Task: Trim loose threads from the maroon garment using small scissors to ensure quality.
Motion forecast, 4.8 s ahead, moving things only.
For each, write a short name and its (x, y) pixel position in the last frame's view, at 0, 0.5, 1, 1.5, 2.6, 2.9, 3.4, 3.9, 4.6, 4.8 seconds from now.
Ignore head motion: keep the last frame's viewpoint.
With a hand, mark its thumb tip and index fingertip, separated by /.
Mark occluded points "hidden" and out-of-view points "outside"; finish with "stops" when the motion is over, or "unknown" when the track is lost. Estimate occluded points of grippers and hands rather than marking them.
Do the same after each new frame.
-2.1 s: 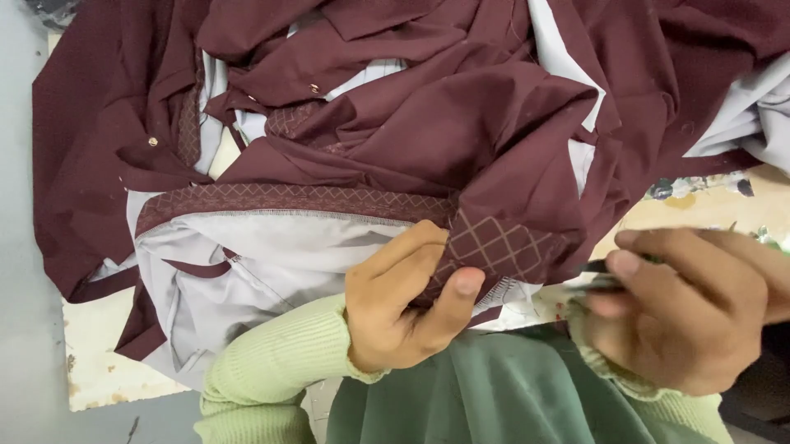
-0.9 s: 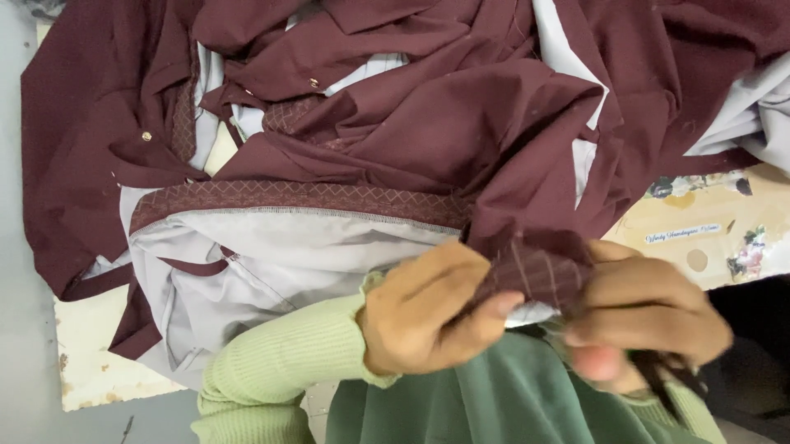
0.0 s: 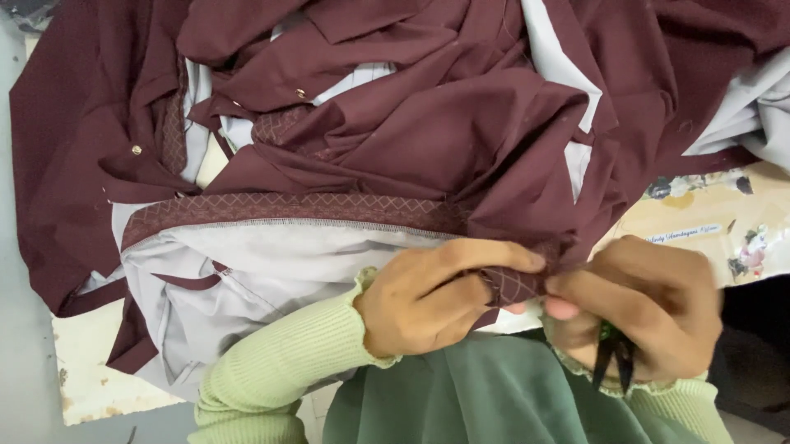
maroon garment with pale lining and patterned trim: (397, 195) (392, 192) (392, 191) (393, 194) (394, 196) (391, 202) (397, 205) (389, 209) (398, 208) (374, 228)
small green-handled thread scissors: (614, 343) (683, 299) (649, 298) (666, 298) (631, 312) (629, 256) (589, 274) (578, 301) (532, 275) (545, 307)
left hand: (494, 284)/(520, 268) (445, 288)/(424, 316) (448, 275)/(428, 321) (448, 274)/(426, 324) (495, 291)/(494, 249) (506, 317)/(506, 300) (512, 325)/(517, 316) (454, 343)/(443, 363) (336, 315)/(304, 208) (407, 300)/(424, 290)
right hand: (557, 295)/(559, 277) (598, 310)/(643, 301) (562, 327)/(585, 300) (598, 314)/(611, 306) (527, 310)/(561, 294) (610, 287)/(594, 238) (566, 287)/(562, 276) (540, 278)/(548, 232) (496, 269)/(474, 262) (454, 316)/(457, 276)

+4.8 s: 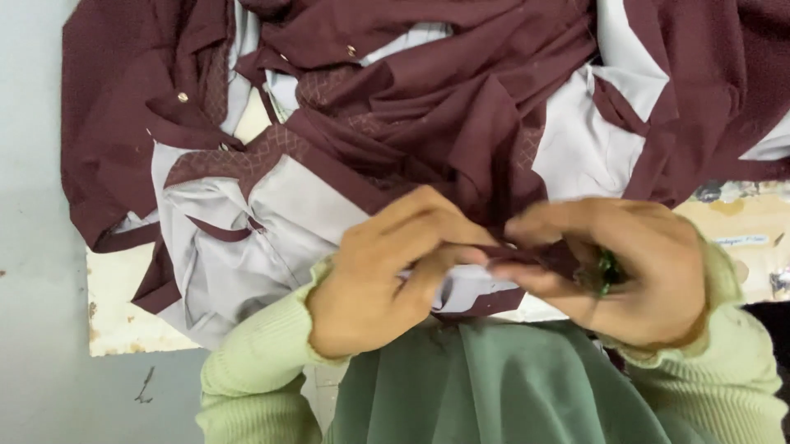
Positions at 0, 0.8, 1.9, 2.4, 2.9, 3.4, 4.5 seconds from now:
maroon garment with pale lining and patterned trim: (432, 173) (436, 170) (421, 161) (419, 162) (419, 161) (418, 160) (431, 183)
small green-handled thread scissors: (605, 271) (678, 265) (567, 249) (601, 275) (634, 299) (554, 256) outside
left hand: (460, 246)/(479, 238) (491, 306)/(537, 234) (508, 285)/(527, 237) (516, 299)/(543, 215) (491, 269)/(493, 260) (490, 265)/(492, 260) (313, 122)/(346, 110)
right hand: (502, 274)/(511, 232) (619, 281)/(622, 216) (540, 263)/(537, 236) (528, 287)/(526, 243) (545, 284)/(549, 272) (555, 257)/(544, 233) outside/(725, 191)

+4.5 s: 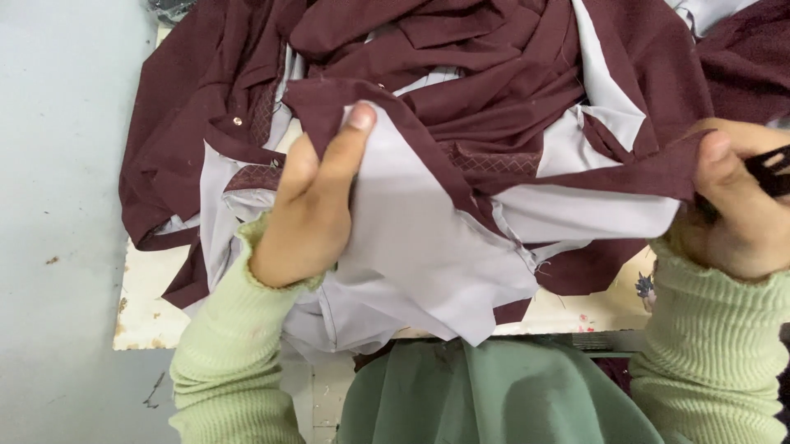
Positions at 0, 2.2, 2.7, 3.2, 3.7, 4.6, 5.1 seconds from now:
maroon garment with pale lining and patterned trim: (438, 179) (426, 164) (392, 178) (399, 185) (402, 183) (401, 181) (393, 173)
small green-handled thread scissors: (763, 173) (679, 210) (601, 210) (529, 226) (534, 271) (519, 295) (489, 284)
left hand: (360, 112)/(379, 116) (399, 235)/(406, 243) (336, 236)/(346, 228) (403, 195)/(392, 221) (419, 215)/(435, 224) (430, 223)/(440, 223) (440, 227)/(436, 221)
right hand: (702, 139)/(663, 184) (645, 170)/(633, 178) (557, 207)/(571, 160) (478, 207)/(477, 195) (494, 255)/(476, 261) (516, 265)/(489, 257) (448, 268)/(454, 243)

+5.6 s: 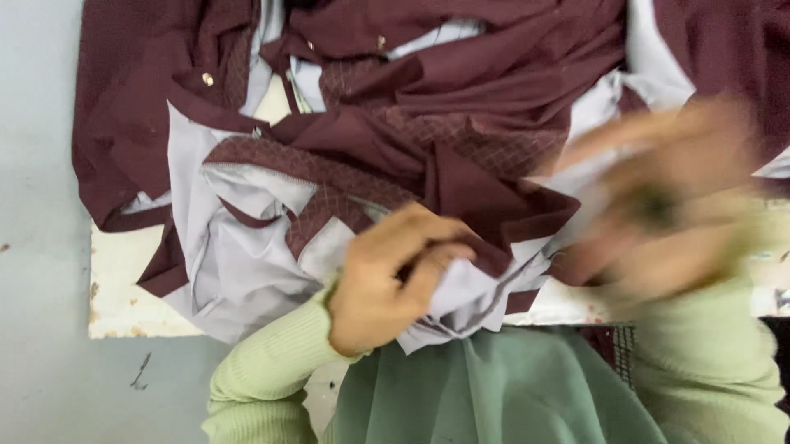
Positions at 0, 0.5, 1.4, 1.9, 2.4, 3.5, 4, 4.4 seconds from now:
maroon garment with pale lining and patterned trim: (426, 166) (517, 229) (429, 152) (403, 184) (398, 192) (477, 183) (456, 180) (443, 180)
small green-handled thread scissors: (648, 207) (644, 278) hidden hidden (569, 236) (554, 257) (561, 265) (597, 299)
left hand: (442, 242)/(461, 233) (465, 314)/(471, 336) (215, 225)/(244, 216) (304, 217)/(330, 224) (320, 228)/(328, 239) (472, 235)/(481, 218) (469, 220)/(474, 231) (465, 219)/(466, 227)
right hand: (575, 252)/(559, 196) (487, 317)/(504, 291) unknown

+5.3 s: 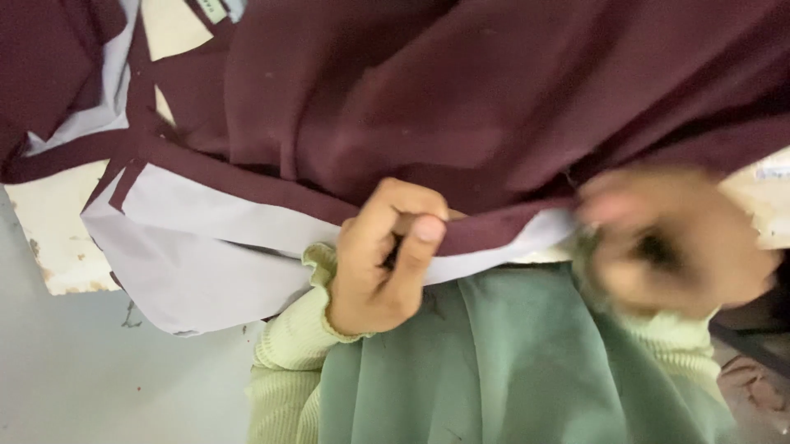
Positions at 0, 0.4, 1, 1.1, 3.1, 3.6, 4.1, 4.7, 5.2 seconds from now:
maroon garment with pale lining and patterned trim: (432, 136) (490, 139) (487, 132) (489, 124) (503, 122) (472, 139) (468, 126) stops
small green-handled thread scissors: (657, 250) (654, 276) (655, 254) (713, 263) outside (683, 339) (682, 328) (756, 343) (647, 313)
left hand: (429, 224)/(439, 224) (452, 234)/(451, 238) (393, 222)/(411, 235) (365, 218)/(380, 227) (529, 230)/(540, 221) (509, 283)/(486, 303) (525, 255)/(524, 248) (518, 264)/(529, 253) (546, 268)/(571, 253)
right hand: (619, 231)/(632, 196) (561, 255)/(565, 241) (575, 246)/(606, 210) (627, 237)/(616, 229) (764, 253)/(756, 229) (652, 276)/(642, 286) (599, 271)/(608, 258) (685, 269)/(670, 261) (564, 330)/(582, 319)

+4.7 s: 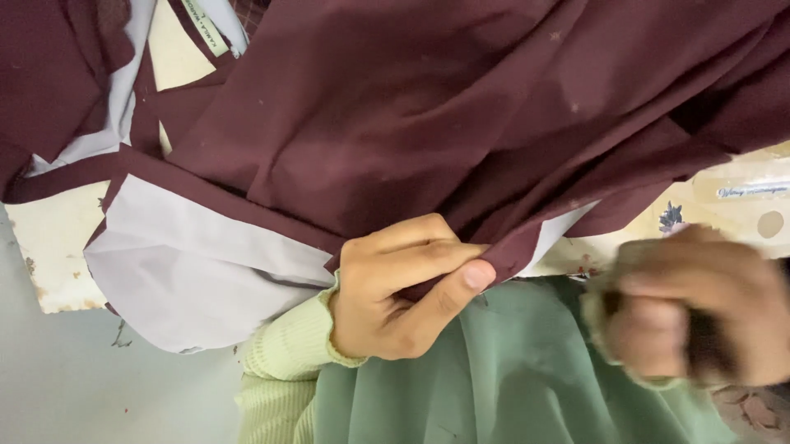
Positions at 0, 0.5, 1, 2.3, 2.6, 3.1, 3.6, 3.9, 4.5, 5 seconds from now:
maroon garment with pale lining and patterned trim: (432, 148) (433, 150) (428, 148) (396, 139) (405, 140) (397, 142) (403, 142) (401, 140) (387, 145) (392, 142)
small green-handled thread scissors: (704, 339) (610, 316) (650, 315) (661, 355) (571, 329) (562, 297) (576, 333) (602, 332) (606, 285) (600, 273)
left hand: (480, 269)/(493, 260) (507, 273)/(529, 259) (477, 254)/(489, 243) (460, 236)/(470, 215) (475, 241)/(485, 222) (473, 241)/(482, 226) (481, 242)/(492, 225) (469, 230)/(472, 212) (470, 241)/(479, 226) (474, 239)/(482, 232)
right hand: (640, 274)/(628, 267) (538, 334)/(553, 323) (593, 305)/(594, 269) (588, 325)/(599, 296) (529, 303)/(495, 297) (504, 290)/(515, 258) (517, 325)/(507, 305) (547, 329)/(540, 300) (548, 313)/(526, 289) (532, 305)/(531, 275)

